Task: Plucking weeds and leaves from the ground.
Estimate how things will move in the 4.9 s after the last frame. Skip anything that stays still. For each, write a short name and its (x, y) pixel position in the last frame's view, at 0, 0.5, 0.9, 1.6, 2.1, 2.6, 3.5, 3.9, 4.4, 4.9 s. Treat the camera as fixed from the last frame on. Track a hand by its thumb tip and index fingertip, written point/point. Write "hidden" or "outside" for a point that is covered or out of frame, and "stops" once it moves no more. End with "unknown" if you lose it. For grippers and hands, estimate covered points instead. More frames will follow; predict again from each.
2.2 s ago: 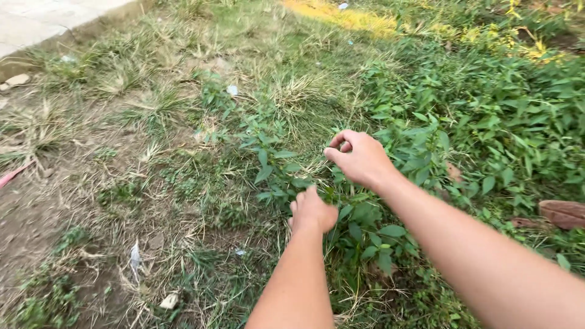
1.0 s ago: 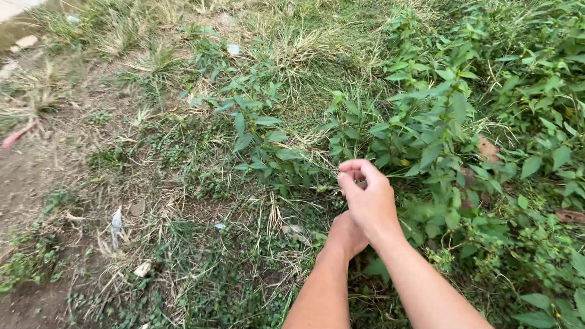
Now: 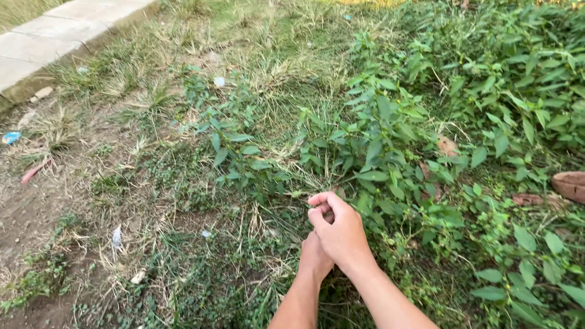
broad-leaved green weed: (379, 233) (350, 250) (308, 248) (332, 237) (332, 237) (332, 237) (333, 197) (336, 191) (328, 196) (325, 199)
left hand: (344, 236)/(340, 219) (329, 249)/(335, 265) (279, 245)/(285, 267) (329, 184)/(291, 163) (326, 253)/(316, 246) (314, 211)/(320, 209) (350, 222)/(334, 217) (349, 214)/(335, 218) (336, 215)/(341, 224) (329, 215)/(337, 222)
right hand: (312, 212)/(312, 204) (331, 204)/(328, 198) (289, 204)/(287, 196) (326, 196)/(330, 178) (364, 266)/(376, 264) (366, 154)/(364, 163) (333, 202)/(336, 185) (338, 205)/(342, 190) (345, 218)/(346, 205) (343, 207)/(345, 212)

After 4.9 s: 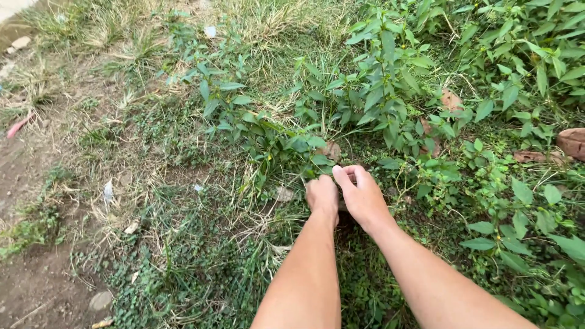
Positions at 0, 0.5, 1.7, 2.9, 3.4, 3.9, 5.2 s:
broad-leaved green weed: (318, 157) (324, 149) (325, 154) (328, 148) (323, 152) (324, 154) (320, 150)
left hand: (324, 177)/(331, 184) (328, 174)/(326, 176) (338, 171)/(331, 170) (312, 155)/(314, 159) (304, 166)/(308, 168) (315, 175)/(319, 178) (296, 201)/(278, 185)
right hand: (338, 168)/(340, 173) (332, 164)/(329, 164) (342, 171)/(338, 195) (328, 189)/(351, 177) (320, 178)/(323, 195) (319, 174)/(313, 185) (300, 212)/(292, 188)

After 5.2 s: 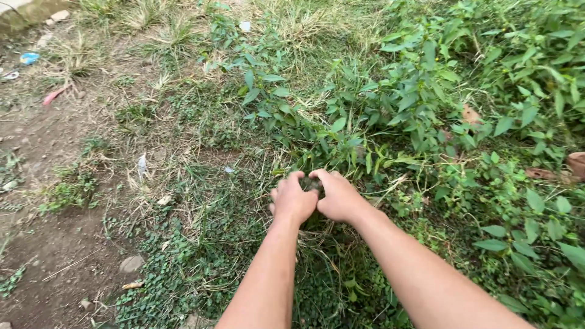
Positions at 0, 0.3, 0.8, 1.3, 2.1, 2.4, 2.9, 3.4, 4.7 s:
left hand: (316, 190)/(300, 174) (325, 190)/(319, 190) (284, 188)/(286, 204) (290, 173)/(295, 187) (312, 138)/(306, 137) (286, 87)/(279, 94) (311, 66)/(307, 81) (288, 86)/(282, 97) (294, 118)/(299, 126)
right hand: (318, 201)/(312, 178) (324, 201)/(323, 171) (304, 183)/(305, 158) (307, 155)/(308, 144) (293, 172)/(295, 160) (331, 87)/(322, 96) (317, 93)/(315, 96) (302, 95)/(300, 93) (286, 113)/(290, 112)

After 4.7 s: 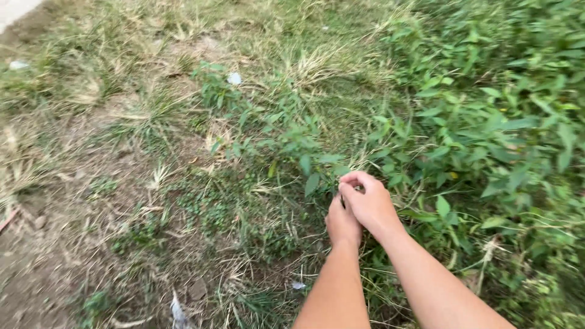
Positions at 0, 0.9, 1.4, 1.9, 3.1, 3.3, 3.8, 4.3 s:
tall blue-green weed: (318, 169) (343, 181) (337, 176) (355, 176) (402, 143) stops
left hand: (349, 189)/(347, 192) (348, 195)/(356, 200) (346, 197)/(344, 211) (370, 178)/(369, 192) (360, 194)/(331, 180) (359, 194)/(317, 175) (350, 187)/(343, 188) (340, 175)/(350, 192)
right hand: (343, 189)/(343, 184) (358, 198)/(363, 204) (361, 195)/(363, 196) (365, 181)/(357, 187) (361, 193)/(366, 184) (359, 191)/(363, 185) (356, 187)/(361, 184) (382, 199)/(393, 189)

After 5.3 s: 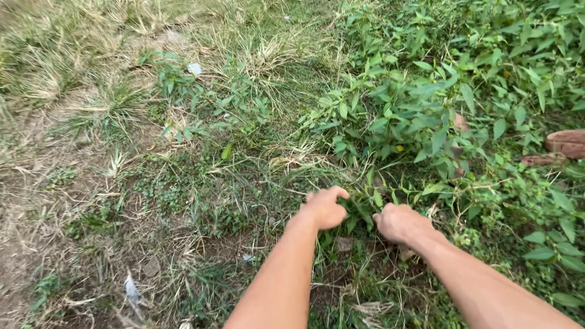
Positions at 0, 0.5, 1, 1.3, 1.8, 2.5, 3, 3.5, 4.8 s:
small leafy weed bunch: (373, 201) (386, 192) (400, 135) (358, 150) (342, 190) (320, 219) (339, 194) (349, 190) (300, 122)
left hand: (334, 214)/(346, 195) (386, 193)/(382, 190) (387, 109)/(398, 129) (331, 76)/(342, 88) (343, 191)/(336, 196) (352, 181)/(344, 194) (370, 224)/(368, 224) (334, 172)/(342, 174) (308, 105)/(297, 127)
right hand: (376, 216)/(389, 234) (382, 161)/(383, 175) (403, 172)/(393, 185) (375, 247)/(400, 232) (367, 230)/(393, 228) (384, 204)/(374, 225) (417, 211)/(402, 212) (367, 146)/(371, 157) (306, 157)/(314, 155)

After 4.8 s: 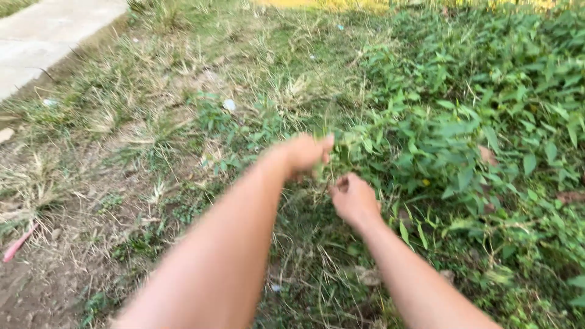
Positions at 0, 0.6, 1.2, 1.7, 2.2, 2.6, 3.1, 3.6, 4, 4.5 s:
small leafy weed bunch: (324, 155) (275, 152) (275, 152) (275, 152) (275, 152) (290, 128) (279, 144) (277, 149) (278, 148) (270, 149)
left hand: (333, 141)/(322, 161) (264, 84)/(251, 93) (268, 56)/(257, 68) (277, 86)/(264, 95) (280, 128)/(272, 133) (279, 120)/(293, 129) (260, 112)/(266, 123) (260, 153)/(266, 163) (266, 164)/(269, 170) (279, 151)/(274, 159)
right hand: (330, 190)/(338, 188) (284, 103)/(300, 87) (272, 67)/(282, 49) (281, 95)/(290, 87) (285, 135)/(294, 117) (297, 152)/(295, 144) (298, 165)/(295, 170) (289, 162)/(292, 162) (292, 164)/(293, 173) (286, 177)/(287, 182)

